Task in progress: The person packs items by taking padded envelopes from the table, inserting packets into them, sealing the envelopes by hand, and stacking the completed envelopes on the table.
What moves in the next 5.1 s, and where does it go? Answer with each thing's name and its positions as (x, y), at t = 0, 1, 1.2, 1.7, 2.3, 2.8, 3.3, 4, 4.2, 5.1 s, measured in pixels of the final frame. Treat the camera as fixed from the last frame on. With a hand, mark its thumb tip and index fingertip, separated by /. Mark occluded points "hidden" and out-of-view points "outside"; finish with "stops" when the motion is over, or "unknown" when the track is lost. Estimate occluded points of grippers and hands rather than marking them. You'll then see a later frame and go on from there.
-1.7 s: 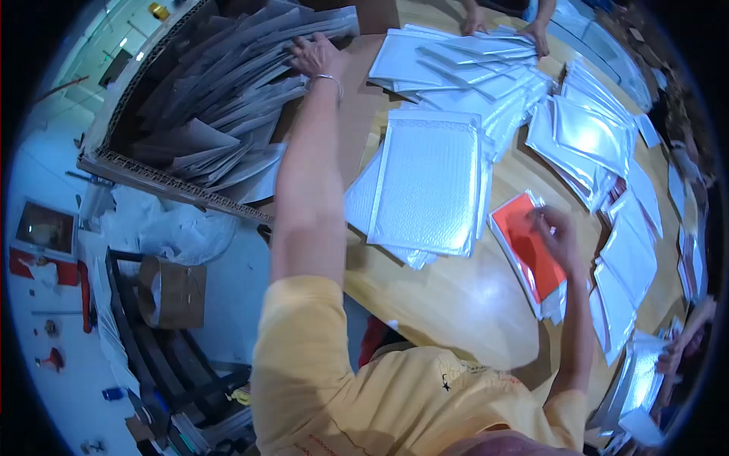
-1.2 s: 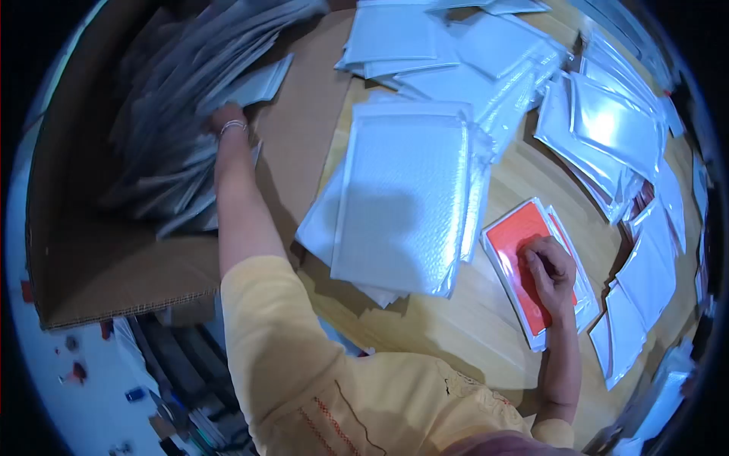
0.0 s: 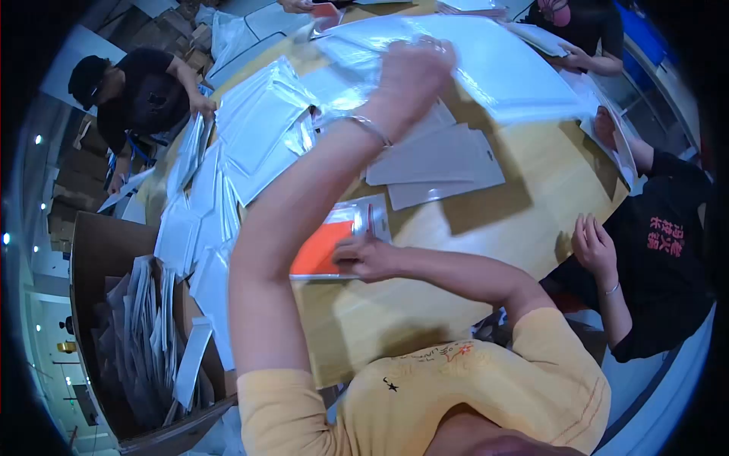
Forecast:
bunch of white padded envelopes: (478, 66) (562, 138) stops
bunch of white padded envelopes: hidden (153, 337) (153, 337) (161, 339) (152, 323) (149, 231) (399, 38) (318, 131) stops
white padded envelope: (214, 299) (214, 299) (214, 299) (214, 299) (214, 299) (214, 299) (214, 299) (214, 299) (214, 299) (242, 309)
orange packet in clear sleeve: (325, 245) (325, 245) (325, 245) (325, 245) (325, 245) (325, 245) (325, 245) (325, 245) (325, 245) (328, 184)
left hand: (439, 65)/(440, 58) (207, 308)/(202, 302) (174, 306)/(167, 305) (166, 363)/(156, 358) (149, 348)/(152, 351) (119, 261)/(120, 256) (345, 31)/(341, 24) (329, 214)/(327, 188) (242, 292)/(234, 284) (206, 299)/(195, 296)
right hand: (345, 265)/(342, 264) (335, 259)/(333, 260) (333, 257)/(329, 258) (336, 251)/(333, 251) (333, 248)/(328, 248) (340, 249)/(339, 250) (339, 249)/(335, 247) (339, 246)/(333, 245) (337, 244)/(333, 245) (351, 196)/(347, 185)

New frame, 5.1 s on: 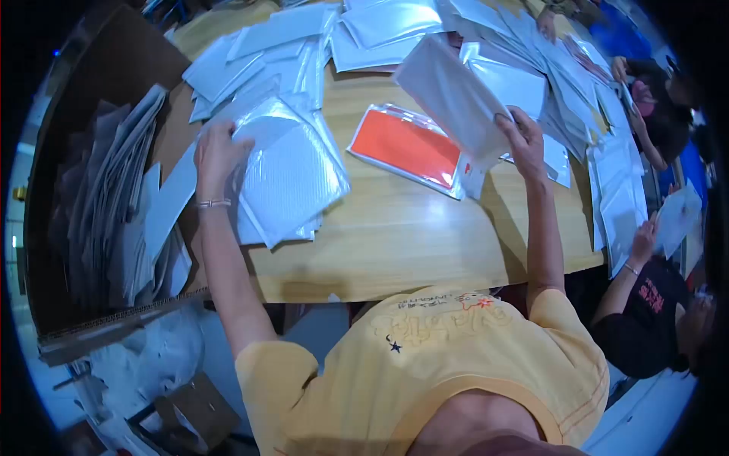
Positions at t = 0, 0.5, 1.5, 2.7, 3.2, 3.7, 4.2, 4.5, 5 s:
white padded envelope: (289, 173) (412, 202) (444, 250) (437, 232) (449, 238) (434, 247) (431, 17) outside hidden
orange packet in clear sleeve: (456, 100) (554, 70) hidden hidden hidden hidden hidden hidden hidden
left hand: (247, 145)/(231, 137) (385, 181)/(370, 176) (450, 230)/(445, 219) (424, 205)/(415, 178) (419, 197)/(419, 188) (374, 220)/(393, 209) (284, 169)/(281, 149) (259, 154)/(247, 134) (266, 142)/(259, 124)
right hand: (499, 122)/(495, 112) (569, 85)/(569, 71) (485, 194)/(475, 184) (585, 173)/(585, 175) (528, 241)/(532, 215) (493, 208)/(490, 211) outside (434, 61)/(437, 34) (423, 159)/(429, 121)

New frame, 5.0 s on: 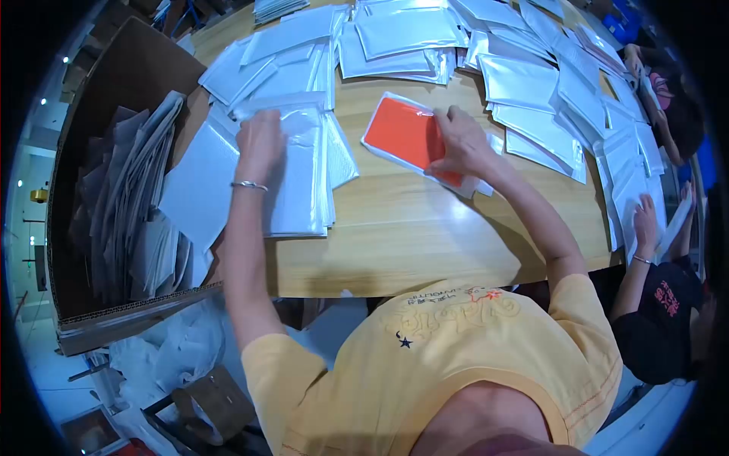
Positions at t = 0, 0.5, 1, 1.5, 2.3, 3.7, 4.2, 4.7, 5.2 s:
white padded envelope: (287, 169) (377, 183) (444, 197) (465, 192) (460, 230) (453, 166) outside hidden hidden
orange packet in clear sleeve: (415, 139) (527, 56) (482, 82) (446, 166) hidden hidden hidden hidden hidden
white padded envelope: (203, 186) (203, 186) (203, 186) (203, 186) (203, 186) (203, 186) (231, 193) (227, 203) (345, 186)
left hand: (279, 144)/(272, 127) (356, 147)/(345, 136) (423, 176)/(419, 161) (448, 188)/(445, 176) (428, 201)/(423, 187) (349, 185)/(341, 157) (249, 199)/(248, 190) (256, 193)/(248, 192) (348, 182)/(353, 153)
right hand: (433, 156)/(438, 118) (548, 76)/(545, 63) (506, 70)/(509, 41) (484, 162)/(476, 149) (403, 171)/(410, 166) (476, 100)/(471, 90) (526, 113)/(531, 129) (562, 228)/(564, 211) (437, 151)/(449, 126)

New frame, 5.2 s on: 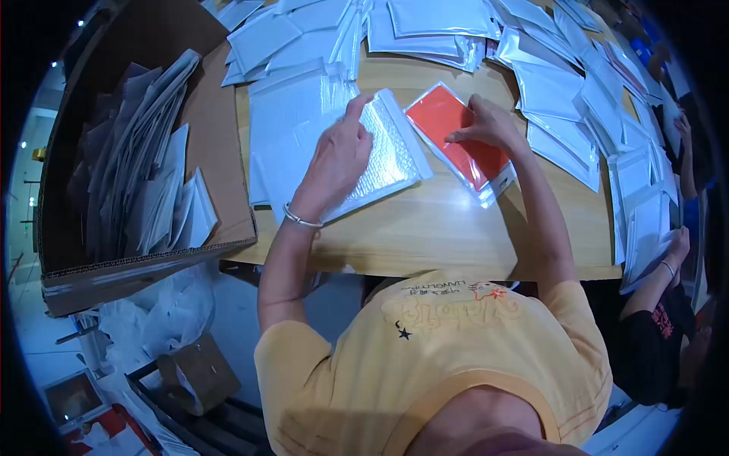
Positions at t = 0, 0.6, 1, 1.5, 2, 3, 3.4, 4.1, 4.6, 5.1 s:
white padded envelope: (362, 157) (360, 170) (409, 194) (506, 180) (527, 224) (504, 226) (493, 228) (488, 229) (474, 229) hidden
orange packet in clear sleeve: (459, 140) (549, 101) (569, 105) (540, 57) (567, 109) hidden hidden hidden hidden hidden
left hand: (369, 152)/(377, 123) (382, 152)/(401, 149) (418, 152)/(419, 148) (467, 163)/(481, 134) (489, 199)/(495, 183) (473, 187)/(469, 171) (466, 188)/(462, 170) (459, 185)/(466, 170) (425, 199)/(442, 188) (289, 151)/(279, 136)
right hand: (458, 136)/(473, 113) (578, 104)/(578, 98) (613, 101)/(612, 98) (616, 61)/(610, 47) (604, 88)/(616, 66) (510, 209)/(515, 201) (519, 138)/(523, 140) (524, 206)/(529, 167) (510, 202)/(506, 188) outside

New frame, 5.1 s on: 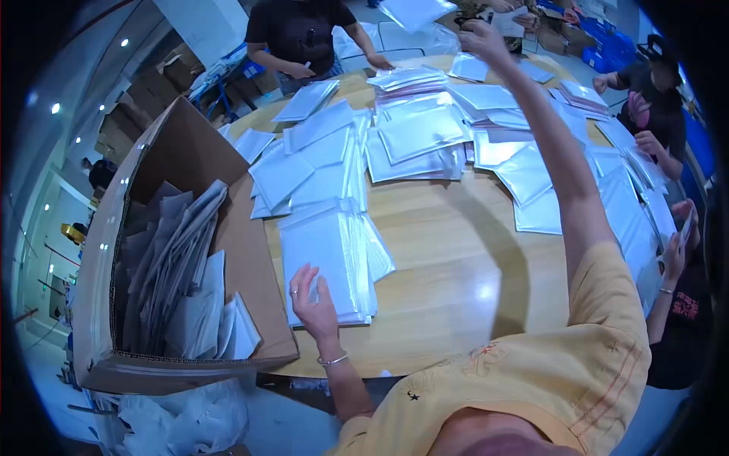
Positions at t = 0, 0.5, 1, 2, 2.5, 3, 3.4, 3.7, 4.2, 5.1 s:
white padded envelope: (417, 9) (401, 81) hidden hidden hidden hidden hidden hidden hidden hidden
white padded envelope: (319, 260) (319, 260) (319, 260) (319, 260) (329, 269) (368, 274) (462, 291) (471, 317) (474, 313) (473, 302)
pile of white-backed packets: (417, 142) (410, 150) (411, 149) (445, 214) (464, 216) stops
orange packet in clear sleeve: hidden hidden hidden (473, 192) (487, 222) (500, 207) (494, 141) (493, 213) hidden hidden
left hand: (323, 280)/(314, 268) (336, 276)/(314, 264) (335, 275)/(315, 260) (317, 272)/(307, 259) (305, 237)/(305, 228) (340, 279)/(322, 278) (447, 293)/(439, 288) (458, 308)/(450, 300) (477, 292)/(471, 288) (451, 279)/(444, 265)
right hand: (456, 37)/(457, 36) (389, 130)/(399, 121) (368, 125)/(376, 121) (434, 235)/(427, 213) (484, 278)/(472, 248) (543, 197)/(536, 178) (591, 112)/(591, 86) (545, 163)/(528, 138) (505, 279)/(494, 280) (598, 295)/(597, 300)

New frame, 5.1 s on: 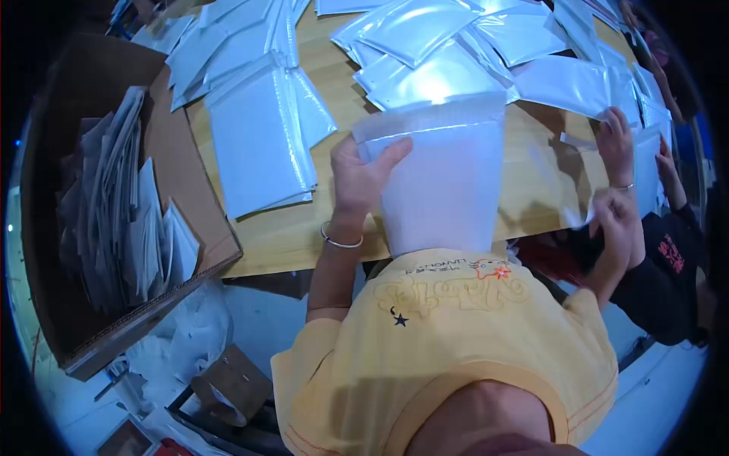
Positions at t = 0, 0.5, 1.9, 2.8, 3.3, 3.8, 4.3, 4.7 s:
white padded envelope: (439, 177) (440, 186) outside hidden hidden hidden hidden hidden
white padded envelope: (256, 139) (256, 139) (262, 131) (352, 183) (417, 191) (432, 201) (436, 185) (432, 187)
orange packet in clear sleeve: (439, 85) (439, 85) (431, 93) outside (449, 41) (450, 117) hidden hidden
left hand: (408, 145)/(398, 125) (399, 154)/(397, 133) (250, 120)/(234, 96) (301, 174)/(277, 184) (375, 187)/(360, 173) (418, 183)/(407, 167) (415, 160)/(401, 143) (397, 156)/(387, 145)
right hand: (596, 203)/(594, 209) (491, 148)/(487, 107) (389, 118)/(395, 67) outside outside (443, 97)/(430, 89) (450, 177)/(437, 168) (378, 105)/(378, 98)

